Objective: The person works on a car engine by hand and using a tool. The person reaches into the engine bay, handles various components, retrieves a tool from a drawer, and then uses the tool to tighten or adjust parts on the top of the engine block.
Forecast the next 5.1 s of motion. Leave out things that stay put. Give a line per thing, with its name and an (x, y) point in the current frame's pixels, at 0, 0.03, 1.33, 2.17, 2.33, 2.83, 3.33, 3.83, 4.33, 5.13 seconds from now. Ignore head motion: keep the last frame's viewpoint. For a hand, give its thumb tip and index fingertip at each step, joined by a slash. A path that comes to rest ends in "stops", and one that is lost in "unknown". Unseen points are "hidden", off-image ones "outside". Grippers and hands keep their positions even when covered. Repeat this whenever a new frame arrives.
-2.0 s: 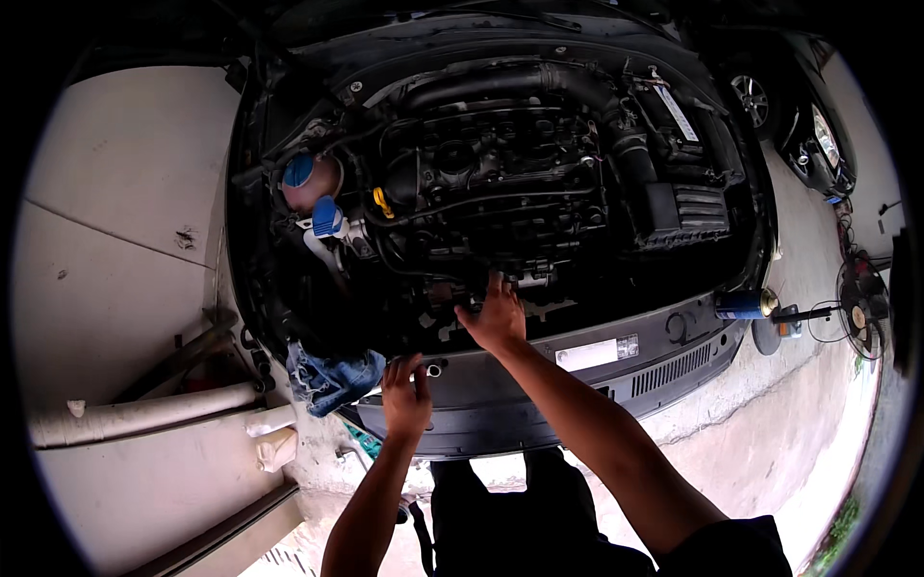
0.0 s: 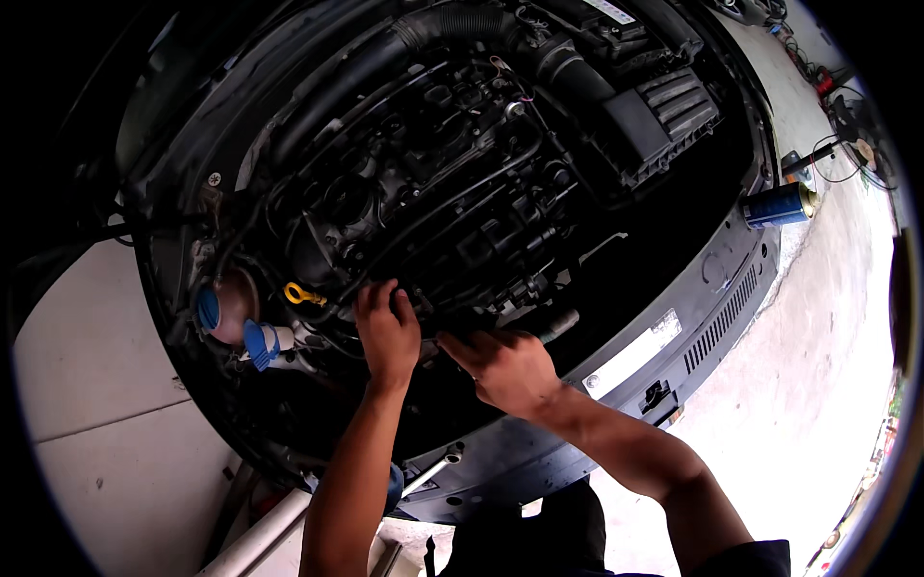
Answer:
ratchet wrench with long extension bar: (527, 340) (528, 340) (635, 443) (576, 483) (577, 483) hidden hidden hidden hidden (583, 499)
left hand: (399, 296)/(391, 280) (399, 296)/(391, 281) (368, 474)/(359, 458) (378, 471)/(369, 456) (397, 462)/(384, 455) (458, 480)/(440, 469) (456, 492)/(440, 478) (461, 476)/(446, 461) (421, 479)/(412, 473) (366, 374)/(372, 364)
right hand: (478, 361)/(443, 332) (480, 363)/(444, 333) (589, 466)/(568, 472) (569, 472)/(553, 471) (560, 470)/(546, 467) (534, 370)/(539, 340) (524, 354)/(527, 331) (522, 360)/(523, 341) (569, 353)/(566, 340) (565, 362)/(555, 343)

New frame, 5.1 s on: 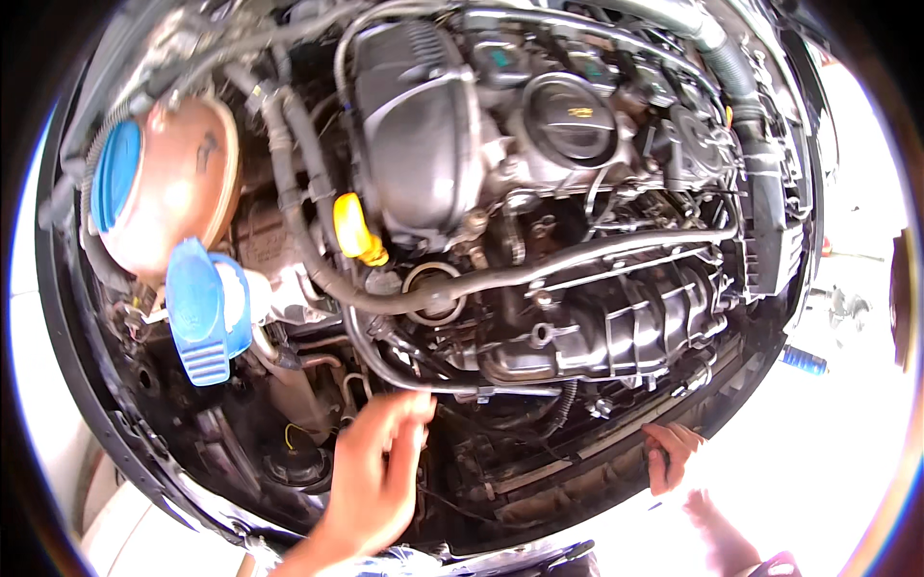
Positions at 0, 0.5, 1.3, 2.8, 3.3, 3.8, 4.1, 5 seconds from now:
ratchet wrench with long extension bar: (560, 557) (560, 557) hidden hidden (512, 506) (539, 541) (719, 572) (880, 347)
left hand: (423, 431)/(427, 408) (406, 321)/(404, 311) (435, 313)/(441, 306) (462, 553)/(452, 542) (501, 502)/(502, 499) (518, 540)/(521, 535) outside/(659, 574) (890, 312)/(888, 323)
right hand: (657, 454)/(652, 431) (642, 461)/(643, 430) (646, 459)/(642, 425) (652, 428)/(648, 410) (680, 357)/(685, 322) (651, 510)/(664, 480) (700, 565)/(706, 546) (874, 359)/(877, 348)

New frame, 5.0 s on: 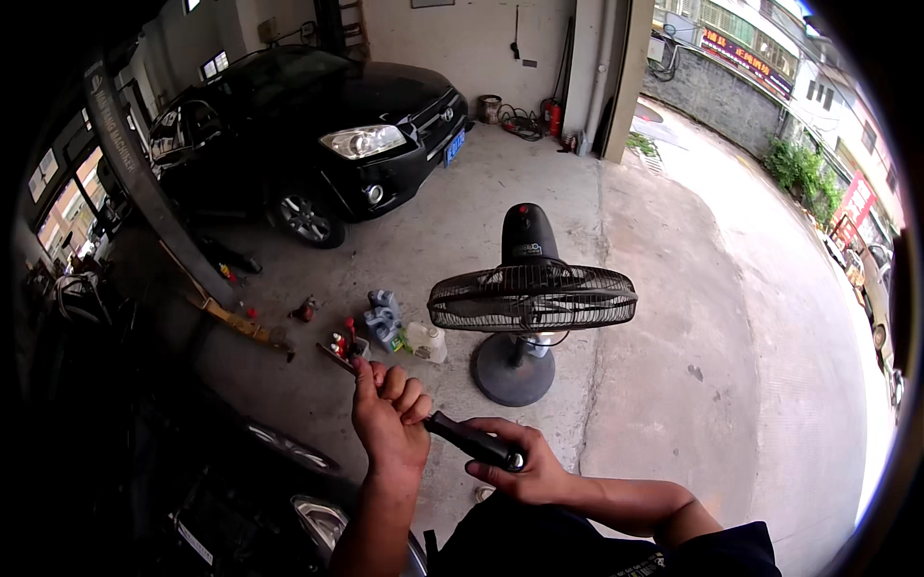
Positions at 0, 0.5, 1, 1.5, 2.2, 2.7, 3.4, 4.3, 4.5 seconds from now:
ratchet wrench with long extension bar: (448, 427) (206, 249) (133, 245) (113, 242) (106, 231) (101, 243) (108, 223) (128, 189) (134, 184)
left hand: (353, 356)/(379, 379) (174, 243)/(183, 245) (119, 238)/(122, 240) (99, 240)/(102, 238) (96, 235)/(98, 234) (102, 250)/(103, 254) (108, 225)/(108, 226) (126, 190)/(125, 193) (134, 187)/(133, 189)
right hand: (471, 470)/(467, 418) (218, 256)/(210, 261) (137, 262)/(138, 250) (120, 249)/(117, 242) (110, 226)/(110, 231) (100, 234)/(100, 236) (105, 223)/(105, 224) (128, 185)/(130, 186) (133, 181)/(134, 180)

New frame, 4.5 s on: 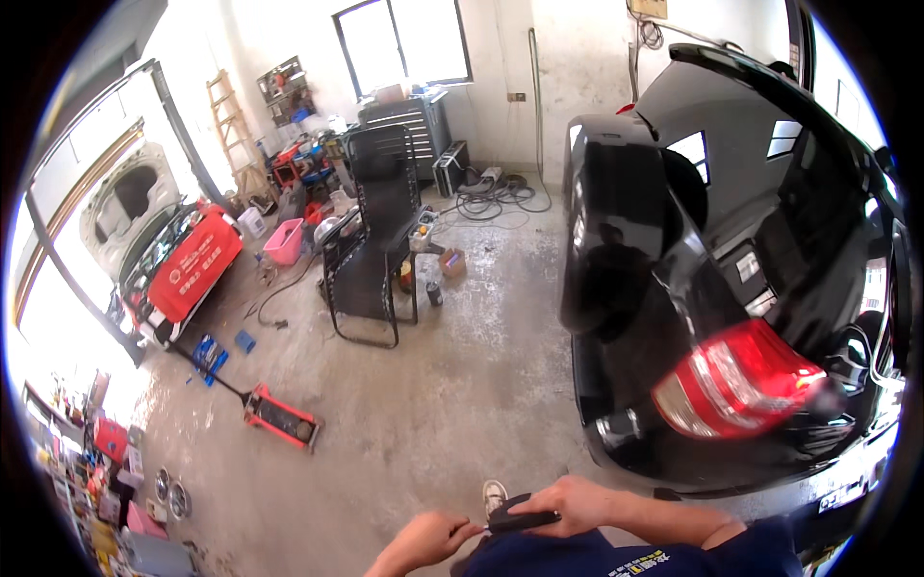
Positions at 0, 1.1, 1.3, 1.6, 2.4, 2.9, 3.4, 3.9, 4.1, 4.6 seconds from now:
ratchet wrench with long extension bar: (498, 525) (464, 138) (450, 127) (436, 111) (403, 162) (389, 168) stops
deep tool cabinet drawer with hoses and gloves: (411, 162) (411, 162) (411, 162) (411, 162) (405, 170) (404, 172) (394, 194) (385, 185) stops
left hand: (473, 528)/(457, 532) (465, 141)/(463, 137) (443, 122)/(430, 125) (429, 108)/(433, 109) (401, 163)/(405, 163) (390, 168)/(393, 169) (383, 169)/(387, 169) stops
right hand: (531, 531)/(513, 512) (474, 135)/(473, 137) (459, 125)/(457, 126) (438, 112)/(438, 112) (424, 163)/(424, 164) (425, 164)/(424, 166) (414, 179)/(413, 182) (395, 167)/(395, 172) stops

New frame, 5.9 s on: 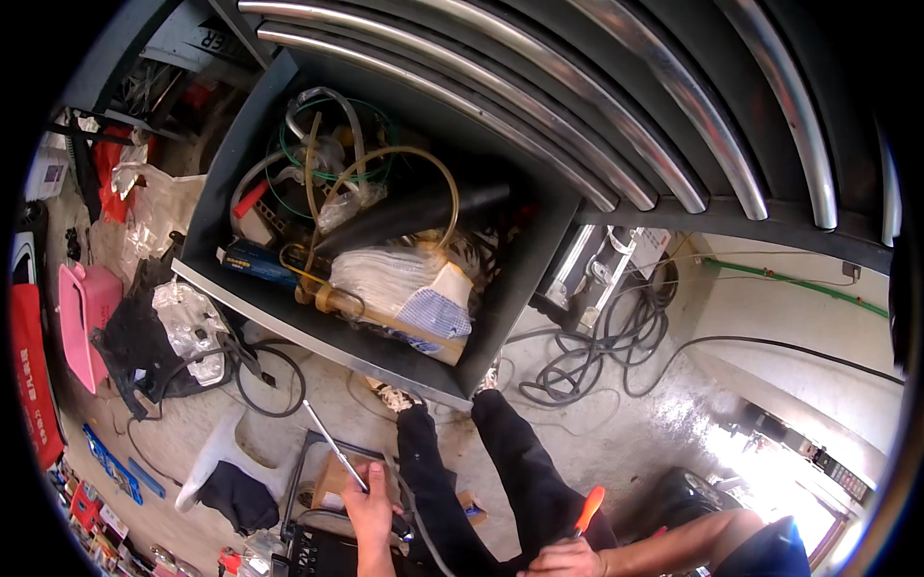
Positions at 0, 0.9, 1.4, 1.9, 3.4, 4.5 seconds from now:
ratchet wrench with long extension bar: (375, 498) (344, 502) (350, 518) (409, 565) (319, 572) outside
shallow tool cabinet drawer with wrenches: (455, 101) (455, 101) (455, 101) (455, 101) (301, 355) (291, 352)
flexible grabber tool with orange handle: (531, 571) (416, 247) (376, 523) (432, 542) (334, 558) (287, 563)
flexible metal pickup tool with black handle: hidden hidden hidden hidden (366, 71) (312, 510)
left hand: (374, 465)/(379, 465) (325, 473)/(344, 457) (363, 495)/(386, 495) (435, 557)/(451, 557) (347, 561)/(363, 561) (287, 557)/(302, 548)
right hand: outside/(524, 575) (399, 259)/(401, 264) (424, 519)/(418, 506) (446, 326)/(439, 326) (436, 407)/(419, 404) outside

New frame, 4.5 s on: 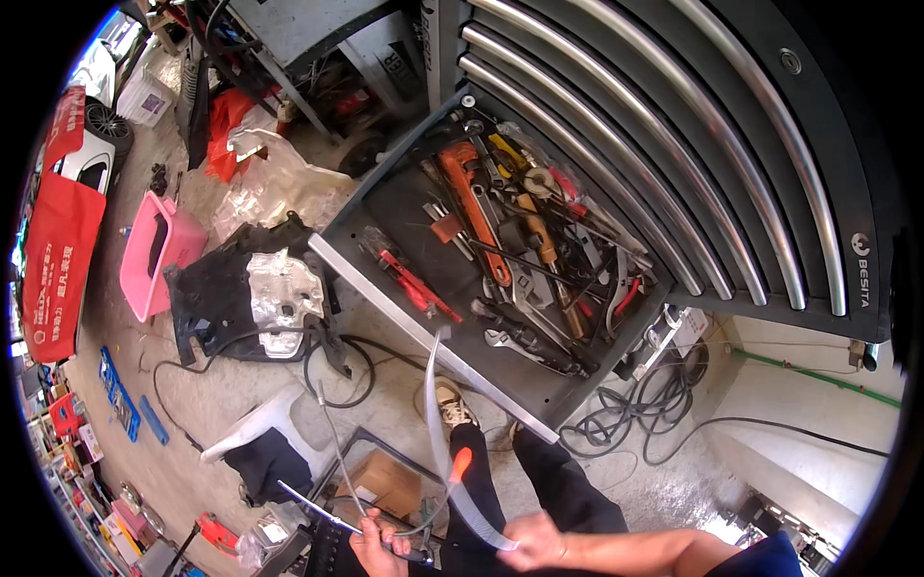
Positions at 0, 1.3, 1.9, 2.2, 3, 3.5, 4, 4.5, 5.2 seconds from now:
ratchet wrench with long extension bar: (372, 539) (360, 527) (438, 375) (439, 363) outside outside outside outside outside
shallow tool cabinet drawer with wrenches: (426, 342) (427, 332) (525, 260) (582, 250) (670, 461) hidden hidden hidden hidden
flexible grabber tool with orange handle: (367, 519) (359, 511) (453, 372) (444, 348) outside outside outside outside outside
flexible metal pickup tool with black handle: (440, 459) (455, 392) (519, 427) (529, 470) outside outside outside outside outside
left hand: (361, 517)/(376, 511) (352, 506)/(368, 503) (439, 338)/(454, 340) (437, 313)/(453, 312) outside outside outside outside outside
right hand: (500, 550)/(516, 543) (475, 416)/(489, 431) (566, 459)/(585, 467) (566, 514)/(583, 523) outside unknown

